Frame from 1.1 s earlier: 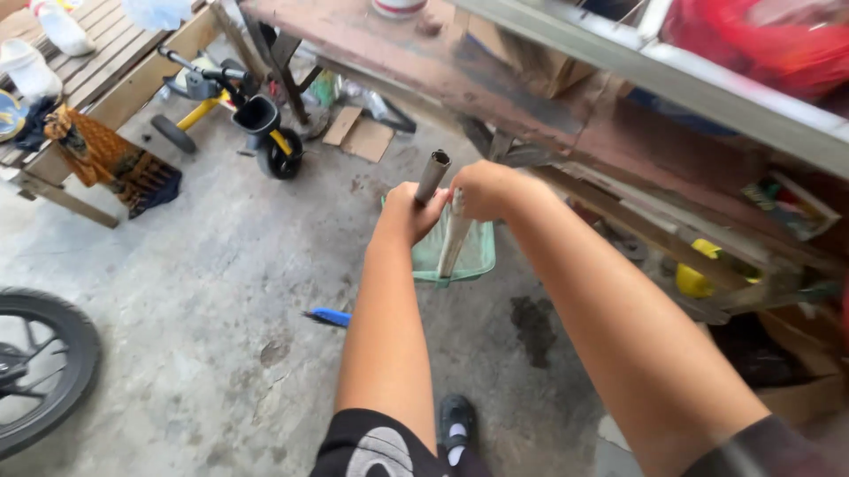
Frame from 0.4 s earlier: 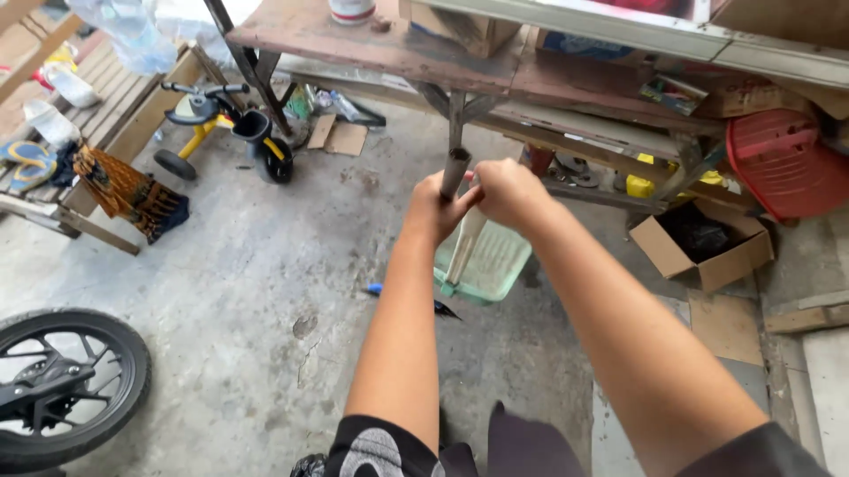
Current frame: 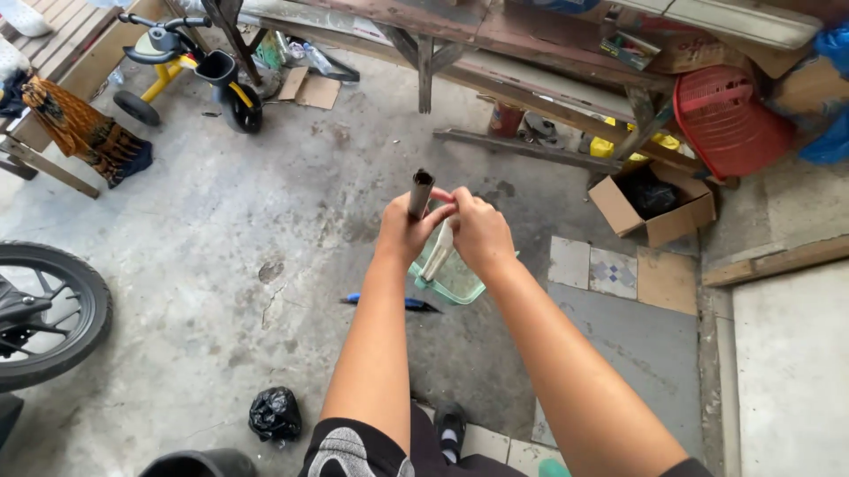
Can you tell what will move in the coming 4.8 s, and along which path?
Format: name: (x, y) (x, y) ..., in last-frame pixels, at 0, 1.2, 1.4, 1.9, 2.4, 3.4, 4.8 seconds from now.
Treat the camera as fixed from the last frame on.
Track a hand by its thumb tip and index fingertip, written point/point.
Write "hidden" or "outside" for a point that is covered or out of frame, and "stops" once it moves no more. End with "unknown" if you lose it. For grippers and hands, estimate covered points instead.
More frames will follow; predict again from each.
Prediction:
broom with gray handle and blue head: (407, 238) (386, 262) (412, 283) (448, 416) outside outside (458, 365)
green long-handled dustpan: (447, 265) (428, 277) (453, 309) (495, 428) outside outside (468, 342)
left hand: (454, 207)/(444, 196) (431, 204)/(421, 211) (464, 230)/(450, 235) (525, 337)/(504, 328) (488, 435)/(473, 417) outside (489, 343)/(479, 348)
right hand: (455, 218)/(457, 200) (435, 223)/(439, 204) (463, 241)/(469, 228) (511, 346)/(529, 331) (491, 444)/(494, 429) outside (468, 382)/(467, 369)

